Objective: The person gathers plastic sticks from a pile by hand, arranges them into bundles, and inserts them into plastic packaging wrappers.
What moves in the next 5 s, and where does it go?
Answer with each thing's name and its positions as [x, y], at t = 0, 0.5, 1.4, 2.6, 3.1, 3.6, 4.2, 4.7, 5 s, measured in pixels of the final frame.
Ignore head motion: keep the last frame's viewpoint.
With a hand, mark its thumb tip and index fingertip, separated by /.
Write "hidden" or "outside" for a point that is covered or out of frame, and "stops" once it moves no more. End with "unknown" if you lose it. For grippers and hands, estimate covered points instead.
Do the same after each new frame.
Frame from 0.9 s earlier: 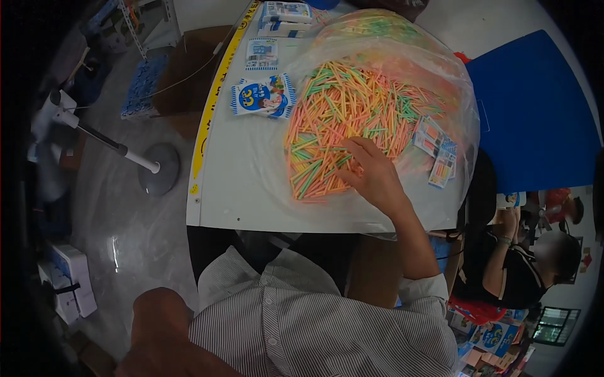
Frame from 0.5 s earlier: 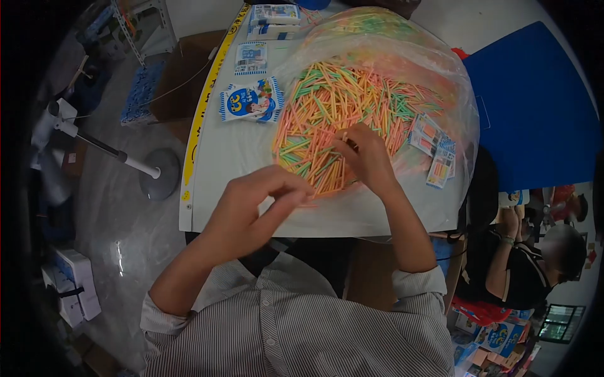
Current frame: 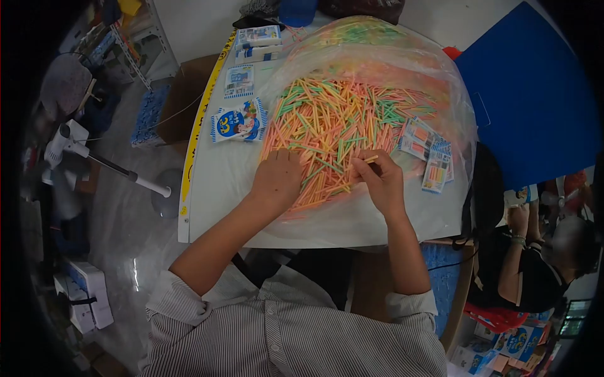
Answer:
bundle of colorful plastic sticks: hidden [295, 127] [310, 149] [298, 153] [290, 151] [287, 155] [216, 168] [233, 172] [233, 170]
left hand: [293, 173]/[291, 164] [301, 117]/[309, 127] [314, 150]/[317, 157] [298, 144]/[312, 146] [296, 152]/[304, 156] [295, 159]/[305, 160] [215, 157]/[225, 154] [234, 162]/[247, 162] [236, 160]/[250, 160]
right hand: [357, 160]/[357, 160] [339, 148]/[338, 148] [319, 137]/[318, 139] [307, 135]/[312, 146] [297, 141]/[295, 135] [297, 132]/[291, 121] [275, 148]/[274, 143] [279, 134]/[286, 132] [274, 137]/[280, 135]

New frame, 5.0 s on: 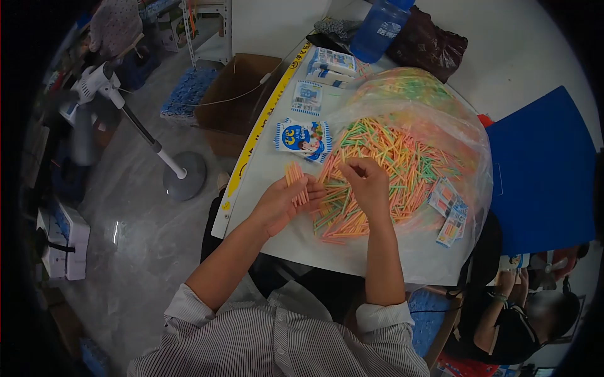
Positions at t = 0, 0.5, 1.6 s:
bundle of colorful plastic sticks: [297, 185] [298, 176] [280, 195]
left hand: [305, 176]/[315, 180] [301, 168]/[315, 161] [285, 199]/[295, 203]
right hand: [344, 167]/[348, 167] [330, 189]/[326, 176] [292, 193]/[295, 190]

